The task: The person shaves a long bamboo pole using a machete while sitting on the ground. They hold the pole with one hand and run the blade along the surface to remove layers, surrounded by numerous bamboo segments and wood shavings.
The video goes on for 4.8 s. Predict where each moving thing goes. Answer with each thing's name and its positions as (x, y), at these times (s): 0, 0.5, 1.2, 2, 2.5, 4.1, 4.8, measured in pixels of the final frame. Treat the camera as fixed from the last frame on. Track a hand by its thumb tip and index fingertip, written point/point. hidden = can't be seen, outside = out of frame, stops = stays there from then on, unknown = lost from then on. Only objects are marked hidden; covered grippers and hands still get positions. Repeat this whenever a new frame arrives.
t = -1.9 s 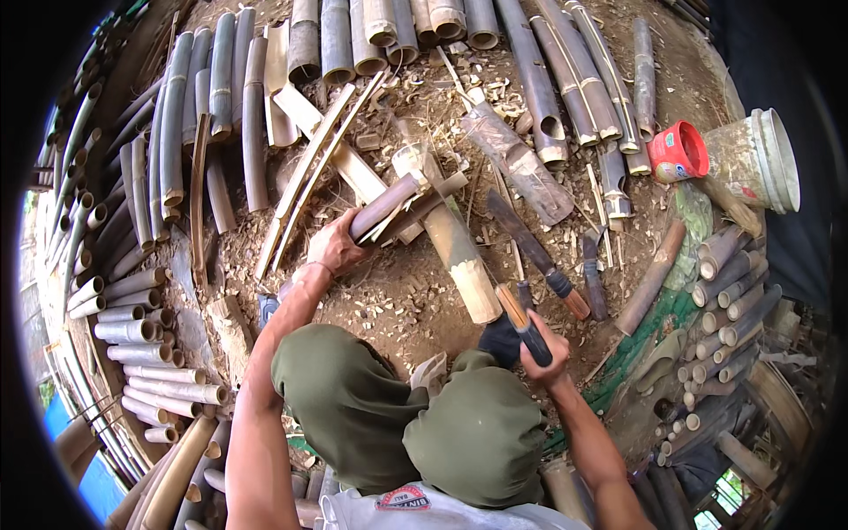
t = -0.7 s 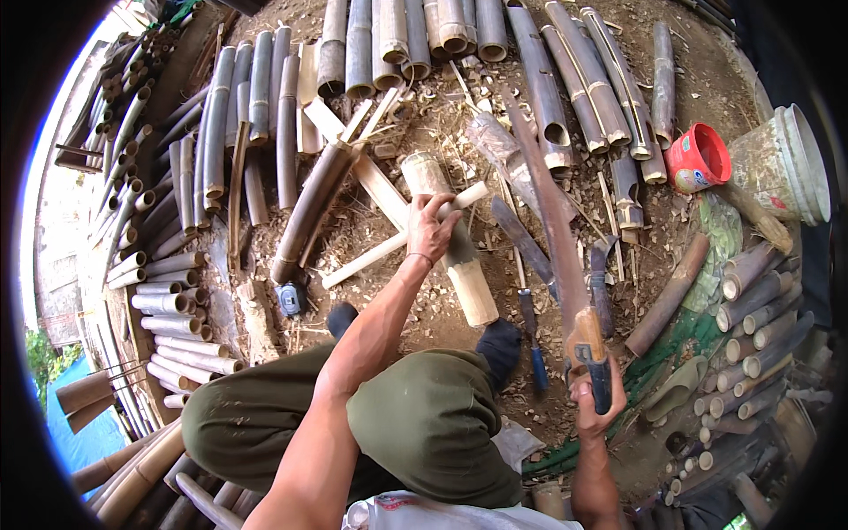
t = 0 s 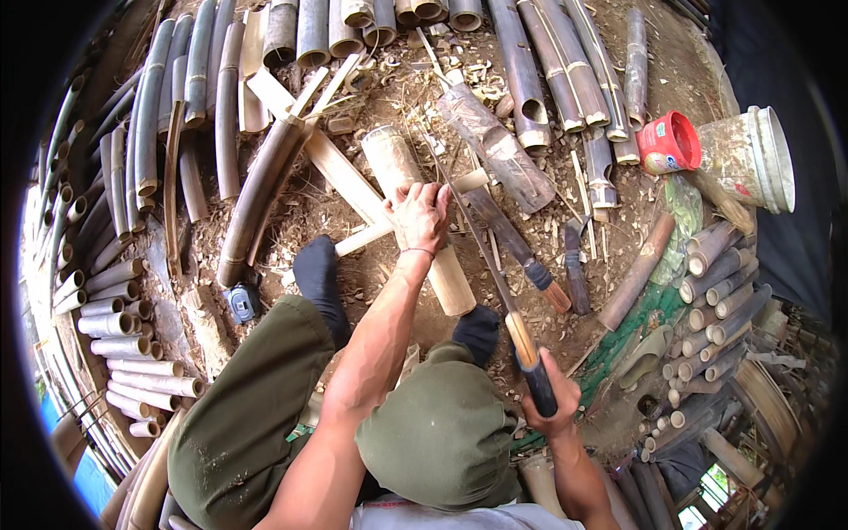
flat bamboo strip: (404, 219) (405, 218) (403, 219) (407, 213) (392, 221) (196, 431) (199, 413)
hand saw: (490, 262) (485, 258) (482, 273) (483, 245) (465, 169) (584, 108) (584, 108)
flat wooden chopping block: (207, 331) (207, 331) (207, 331) (207, 331) (207, 331) (207, 331) (228, 319)
left hand: (444, 190)/(439, 190) (446, 192)/(440, 194) (440, 190)/(435, 193) (442, 188)/(435, 191) (446, 192)/(436, 190) (195, 341)/(178, 346) (244, 369)/(203, 328)
right hand: (533, 386)/(548, 348) (520, 361)/(532, 323) (530, 386)/(541, 350) (524, 363)/(538, 326) (507, 282)/(524, 241) (769, 234)/(788, 199) (435, 285)/(462, 238)

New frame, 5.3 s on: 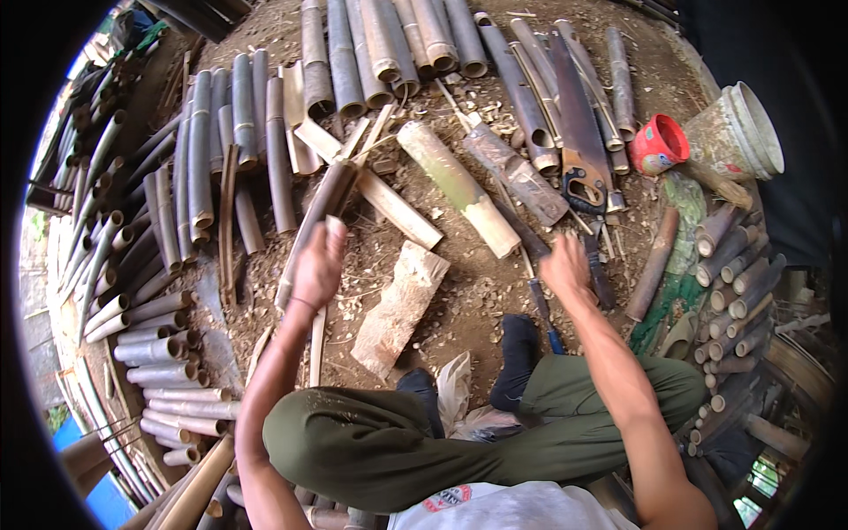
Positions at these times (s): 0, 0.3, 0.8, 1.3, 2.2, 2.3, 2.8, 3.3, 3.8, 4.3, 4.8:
flat bamboo strip: (322, 302) (248, 301) (363, 308) (394, 340) (319, 352) (340, 341) (393, 325) stops
machete: (530, 240) (532, 250) (612, 263) (648, 288) (508, 275) (470, 272) (385, 322) (386, 316) (393, 305) (368, 325) (374, 320)
left hand: (344, 228)/(333, 229) (178, 251)/(180, 229) (232, 321)/(233, 300) (226, 333)/(235, 310) (205, 383)/(245, 353) (231, 384)/(272, 363) (305, 408)/(341, 388) (305, 412)/(344, 393) (294, 409)/(336, 398) (299, 415)/(341, 406) (316, 410)/(338, 411)
right hand: (549, 258)/(560, 234) (564, 297)/(572, 277) (599, 326)/(602, 299) (572, 337)/(573, 319) (516, 336)/(519, 309) (493, 346)/(500, 323) (432, 359)/(442, 353) (426, 348)/(431, 344) (428, 334)/(436, 335) (417, 350)/(423, 347) (424, 339)/(431, 339)

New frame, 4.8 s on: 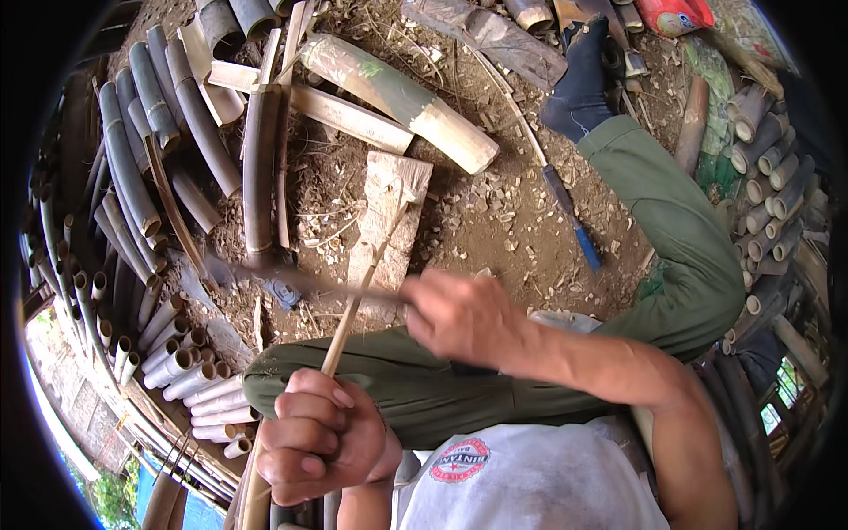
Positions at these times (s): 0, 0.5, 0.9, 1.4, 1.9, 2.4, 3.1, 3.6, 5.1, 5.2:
flat bamboo strip: (344, 325) (342, 326) (341, 322) (344, 337) (340, 331) (339, 318) (337, 313) (313, 337) (329, 311) (323, 309)
machete: (344, 289) (333, 320) (377, 267) (403, 299) (382, 255) (396, 229) (336, 318) (428, 219) (415, 211) (410, 223)
left hand: (286, 488)/(317, 466) (270, 503)/(311, 473) (270, 492)/(311, 471) (310, 502)/(341, 463) (278, 493)/(325, 465) (253, 484)/(304, 461) (234, 455)/(275, 426) (228, 464)/(254, 421) (231, 473)/(247, 414) (228, 470)/(244, 413)
right hand: (416, 294)/(426, 289) (400, 324)/(407, 314) (426, 271)/(430, 261) (450, 317)/(454, 304) (422, 280)/(432, 274) (434, 245)/(442, 245) (400, 320)/(403, 308) (455, 237)/(463, 236) (432, 228)/(453, 239) (426, 244)/(447, 250)

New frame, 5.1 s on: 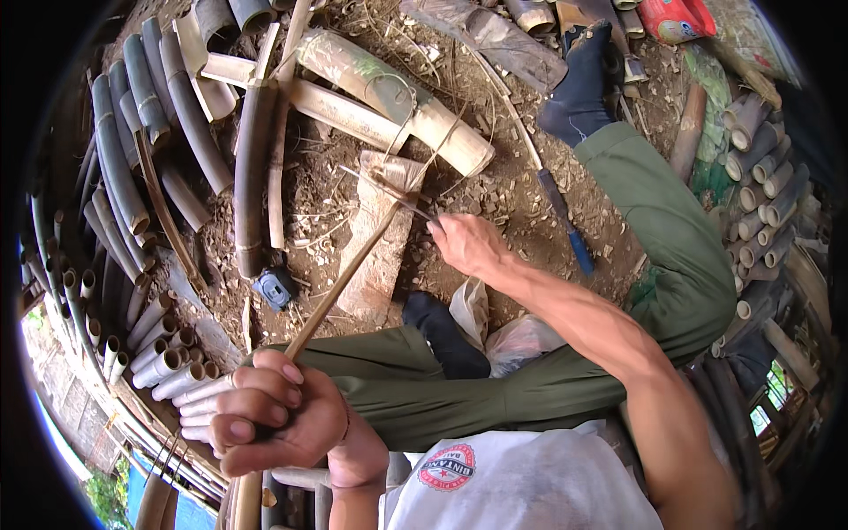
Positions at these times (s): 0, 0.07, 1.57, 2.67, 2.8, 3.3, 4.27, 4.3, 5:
flat bamboo strip: (322, 311) (316, 310) (336, 324) (277, 265) (276, 237) (402, 274) (422, 342) (422, 343) (399, 322)
machete: (408, 205) (403, 218) (382, 243) (415, 199) (418, 203) (497, 116) (410, 242) (412, 238) (544, 60)
left hand: (226, 481)/(240, 420) (223, 478)/(236, 419) (260, 496)/(291, 449) (238, 284)/(238, 260) (316, 221)/(311, 209) (403, 336)/(433, 289) (414, 418)/(428, 363) (413, 420)/(427, 365) (413, 416)/(402, 343)
right hand: (426, 223)/(446, 234) (419, 240)/(441, 245) (421, 246)/(435, 243) (436, 226)/(449, 231) (439, 238)/(449, 235) (460, 178)/(448, 160) (461, 301)/(510, 228) (466, 296)/(513, 219) (632, 215)/(606, 168)

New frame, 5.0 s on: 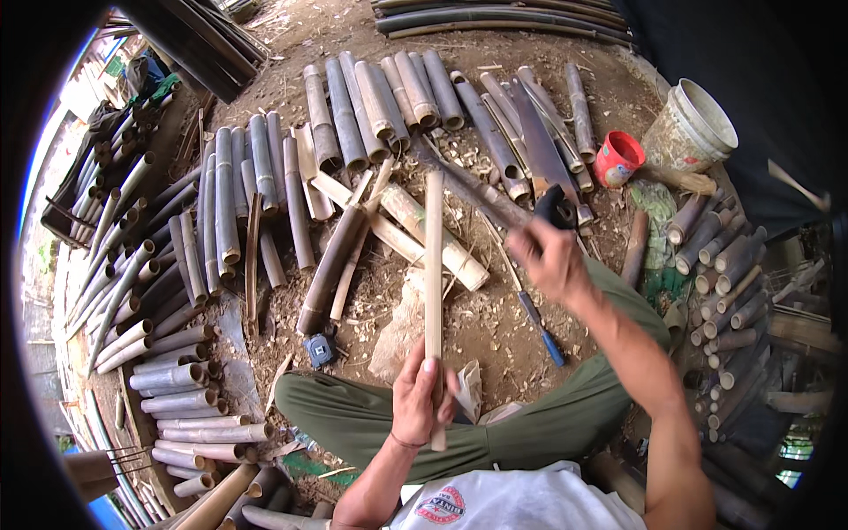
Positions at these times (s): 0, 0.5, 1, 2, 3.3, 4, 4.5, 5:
flat bamboo strip: (433, 305) (460, 308) (438, 292) (460, 327) (471, 343) (494, 344) (443, 318) (482, 356)
machete: (490, 203) (475, 245) (448, 276) (474, 184) (484, 203) (548, 167) (453, 290) (569, 174)
left hand: (430, 361)/(429, 331) (457, 368)/(451, 337) (418, 329)/(447, 320) (452, 356)/(466, 334) (466, 389)/(475, 358) (481, 399)/(489, 381) (443, 342)/(449, 322) (473, 402)/(480, 389)
right hand: (514, 238)/(526, 246) (492, 269)/(512, 265) (478, 307)/(505, 289) (482, 227)/(496, 240) (508, 239)/(520, 244) (546, 191)/(547, 212) (481, 322)/(502, 308) (570, 171)/(561, 206)

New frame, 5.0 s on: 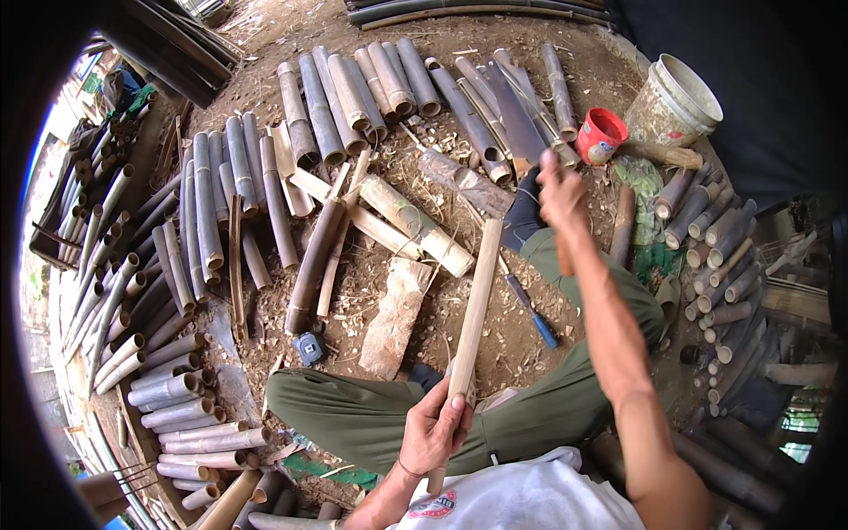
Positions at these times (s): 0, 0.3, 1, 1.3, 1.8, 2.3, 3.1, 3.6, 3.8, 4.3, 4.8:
flat bamboo strip: (468, 347) (418, 304) (459, 338) (313, 279) (326, 323) (325, 323) (323, 270) (316, 316) (317, 320) (328, 337) (275, 318)
machete: (546, 156) (420, 290) (520, 197) (488, 231) (418, 287) (411, 289) (429, 272) (415, 291) (405, 281) (409, 289) (434, 273)
left hand: (461, 395)/(468, 381) (431, 334)/(432, 327) (444, 381)/(469, 372) (297, 310)/(291, 312) (334, 322)/(318, 334) (331, 323)/(319, 332) (323, 313)/(324, 308) (346, 307)/(343, 301) (348, 311)/(344, 305) (358, 321)/(356, 317) (308, 321)/(310, 325)
right hand: (547, 153)/(540, 189) (449, 317)/(478, 302) (503, 201)/(497, 216) (471, 246)/(474, 237) (436, 313)/(444, 305) (427, 313)/(438, 313) (432, 306)/(441, 306) (430, 319)/(440, 316) (417, 309)/(427, 305) (423, 314)/(433, 312) (442, 305)/(448, 310)

